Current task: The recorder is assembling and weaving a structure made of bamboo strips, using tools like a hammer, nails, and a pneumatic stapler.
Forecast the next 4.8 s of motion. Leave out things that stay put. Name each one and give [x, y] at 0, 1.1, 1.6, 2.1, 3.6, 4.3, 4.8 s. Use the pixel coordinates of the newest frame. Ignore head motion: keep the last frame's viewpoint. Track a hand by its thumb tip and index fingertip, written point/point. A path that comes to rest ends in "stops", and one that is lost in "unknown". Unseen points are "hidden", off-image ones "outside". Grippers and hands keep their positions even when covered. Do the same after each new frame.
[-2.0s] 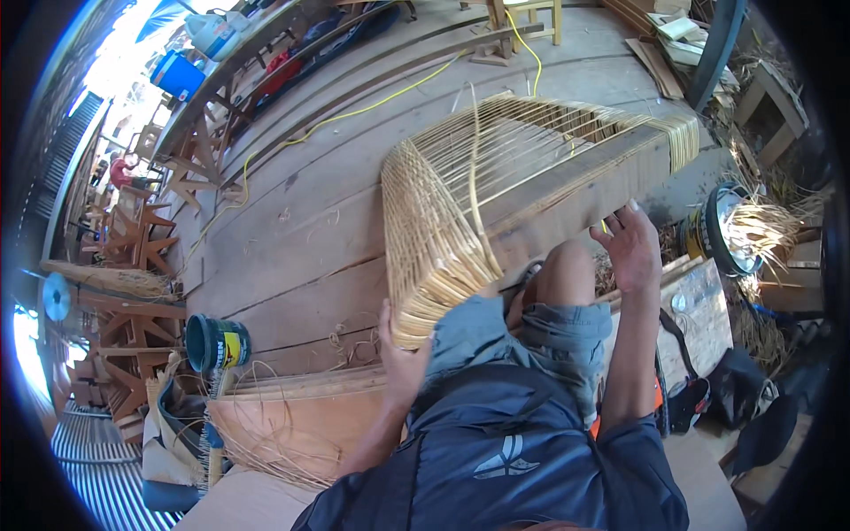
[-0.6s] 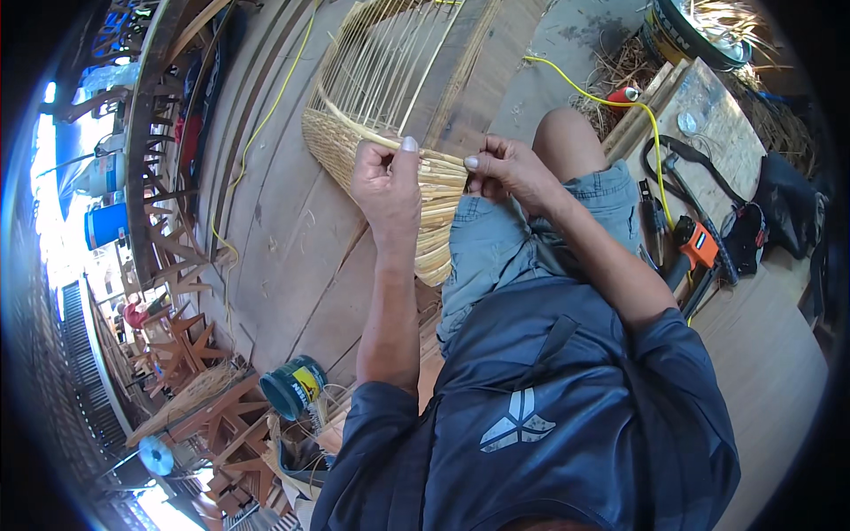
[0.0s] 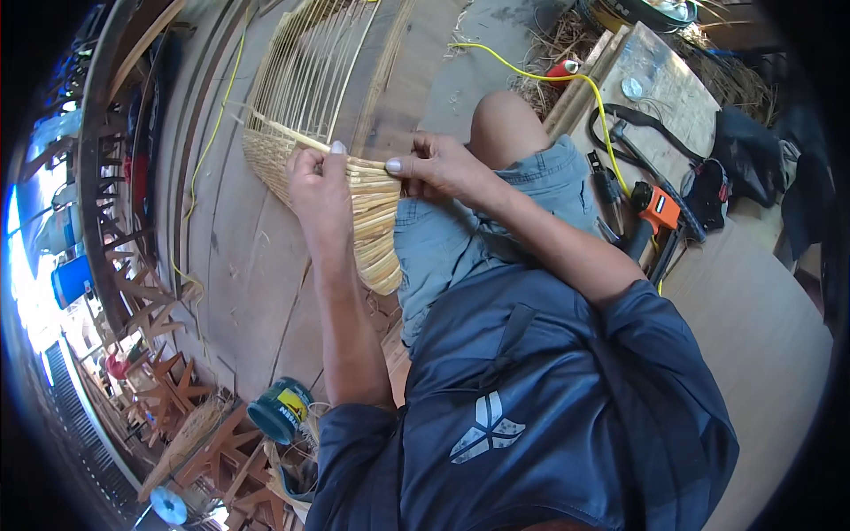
woven bamboo and wood frame: [339, 119] [360, 123] [361, 155] [361, 155] [361, 155] [351, 116] [354, 98]
dark hand cutters: [606, 183] [626, 178] [479, 171] [388, 249] [483, 128] [621, 198] [621, 198]
bamboo weaving strip: [286, 131] [288, 179] [323, 196] [358, 166] [353, 207] [295, 139] [292, 104]
left hand: [343, 146]/[343, 166] [319, 207]/[315, 194] [385, 282]/[388, 270] [418, 272]/[429, 271] [374, 282]/[387, 290] [366, 225]/[319, 208] [611, 129]/[606, 89]
right hand: [396, 161]/[415, 173] [618, 179]/[627, 174] [491, 176]/[480, 155] [420, 253]/[414, 236] [496, 148]/[509, 130] [655, 143]/[659, 141] [669, 104]/[668, 106]

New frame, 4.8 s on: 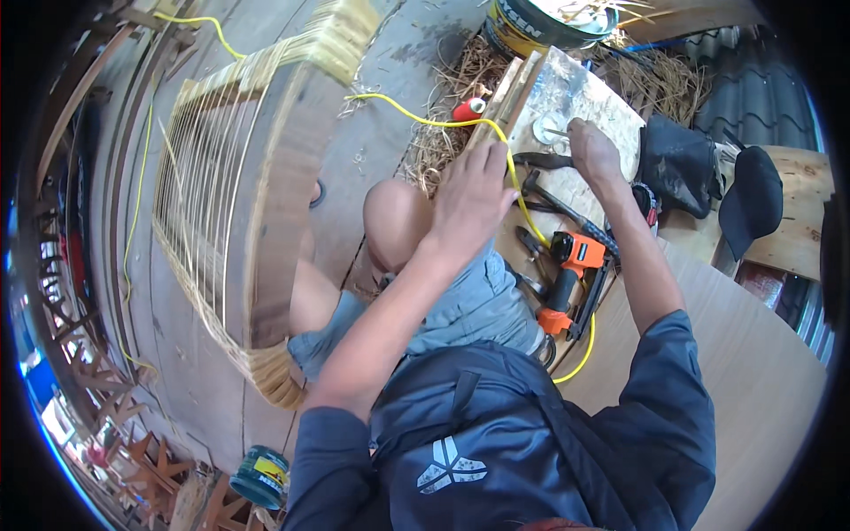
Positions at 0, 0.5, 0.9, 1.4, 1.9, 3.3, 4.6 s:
woven bamboo and wood frame: [239, 206] [239, 206] [239, 206] [238, 247] [242, 268] [255, 283] [249, 247]
small bamboo glue stick: [558, 131] [574, 137] [480, 191] [317, 296] [287, 316] [298, 310] hidden
bamboo weaving strip: [182, 219] [182, 219] [198, 237] [218, 259] [229, 275] [223, 294] [223, 265]
left hand: [508, 195]/[499, 151] [536, 164]/[522, 134] [370, 240]/[363, 218] [236, 320]/[238, 319] [238, 335]/[246, 341] [223, 330]/[231, 331] [262, 291]/[269, 303]
right hand: [577, 134]/[576, 134] [590, 143]/[587, 139] [575, 159]/[570, 145] [332, 303]/[327, 306] [294, 318]/[293, 321] [318, 314]/[306, 312] [532, 137]/[537, 125]

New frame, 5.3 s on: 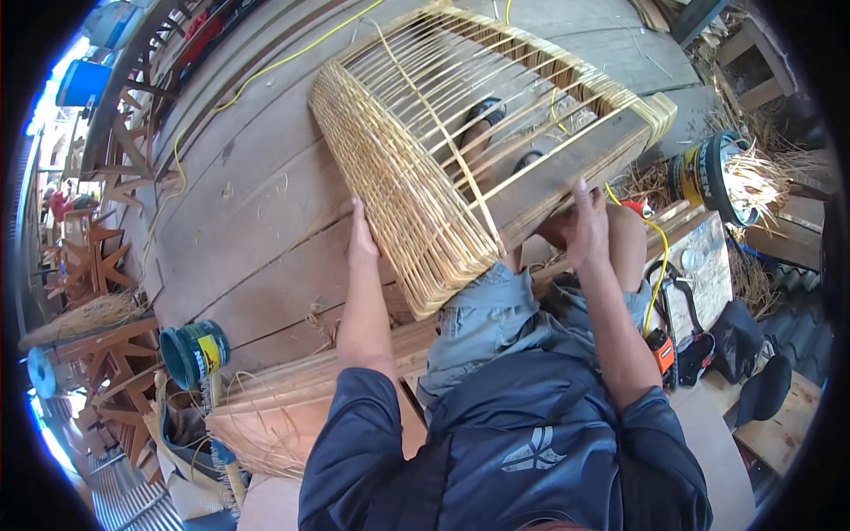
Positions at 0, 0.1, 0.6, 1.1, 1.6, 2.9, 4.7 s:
woven bamboo and wood frame: [458, 153] [459, 151] [412, 191] [408, 205] [400, 191] [356, 177] [458, 169]
bamboo weaving strip: [432, 119] [432, 119] [432, 119] [432, 119] [432, 119] [514, 40] [591, 82]
left hand: [358, 199]/[379, 196] [358, 201]/[382, 196] [308, 271]/[329, 256] [380, 298]/[400, 287] [425, 299]/[445, 309] [474, 138]/[452, 153] [440, 195]/[438, 216]
right hand: [579, 184]/[584, 183] [569, 177]/[585, 178] [543, 182]/[548, 177] [528, 134]/[520, 148] [523, 111]/[522, 119] [517, 118]/[501, 92] [747, 219]/[746, 216]

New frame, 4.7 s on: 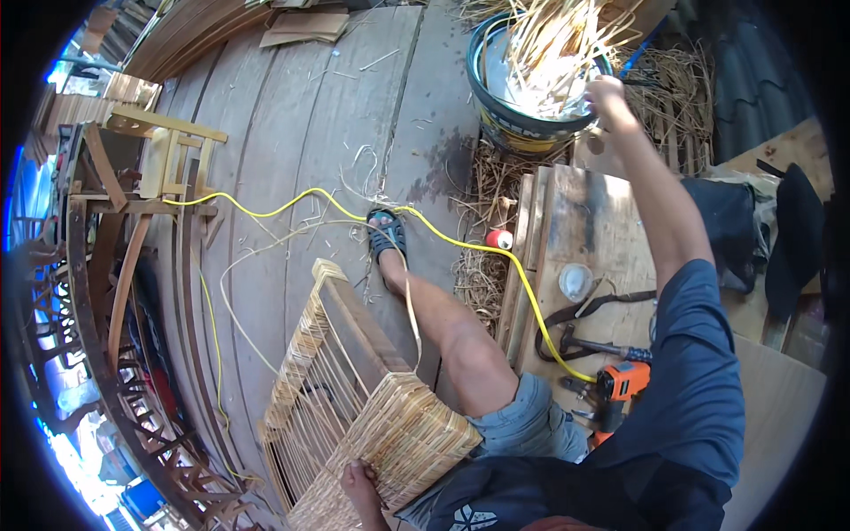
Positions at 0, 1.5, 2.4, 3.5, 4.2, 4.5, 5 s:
woven bamboo and wood frame: [352, 418] [358, 408] [363, 410] [368, 409] [367, 410] [364, 407] [361, 403]
teal sponge: hidden [600, 51] hidden hidden [581, 99] [586, 116] [627, 111]
long bamboo strip: [252, 345] [264, 366] [276, 379] [270, 387] [270, 382] [269, 380] [273, 364]
right hand: [602, 82]/[598, 78] [610, 44]/[616, 45] [593, 105]/[595, 83] [592, 76]/[605, 59] [600, 91]/[572, 70] [565, 114]/[574, 93] [599, 102]/[604, 85]

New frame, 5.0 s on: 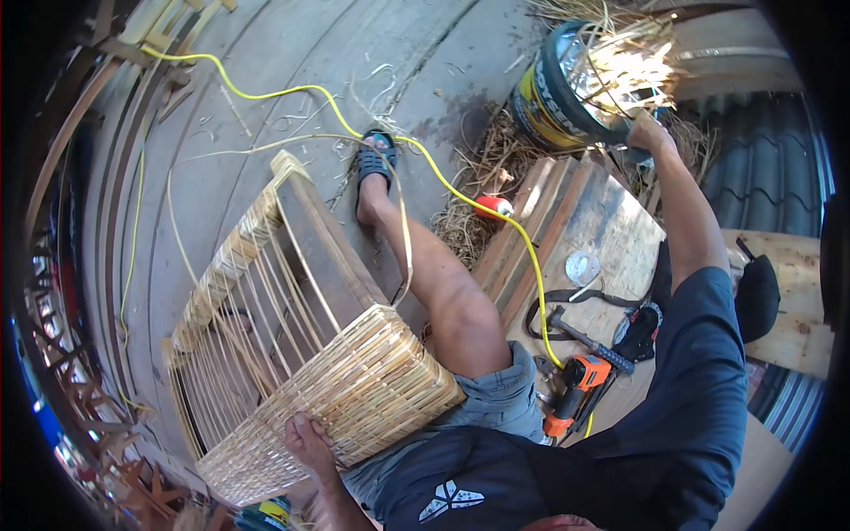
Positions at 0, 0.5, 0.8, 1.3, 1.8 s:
woven bamboo and wood frame: [299, 352] [293, 358] [269, 397] [269, 403] [257, 430]
teal sponge: [637, 143] [701, 93] [592, 89] [258, 250] [263, 362]
long bamboo strip: [199, 285] [222, 281] [217, 306] [206, 343] [216, 380]
left hand: [294, 423]/[309, 426] [305, 415]/[319, 422] [309, 423]/[320, 417] [287, 458]/[279, 449] [291, 460]/[271, 451]
right hand: [620, 126]/[628, 115] [669, 81]/[663, 72] [613, 110]/[592, 73] [283, 243]/[249, 236] [275, 354]/[241, 339]

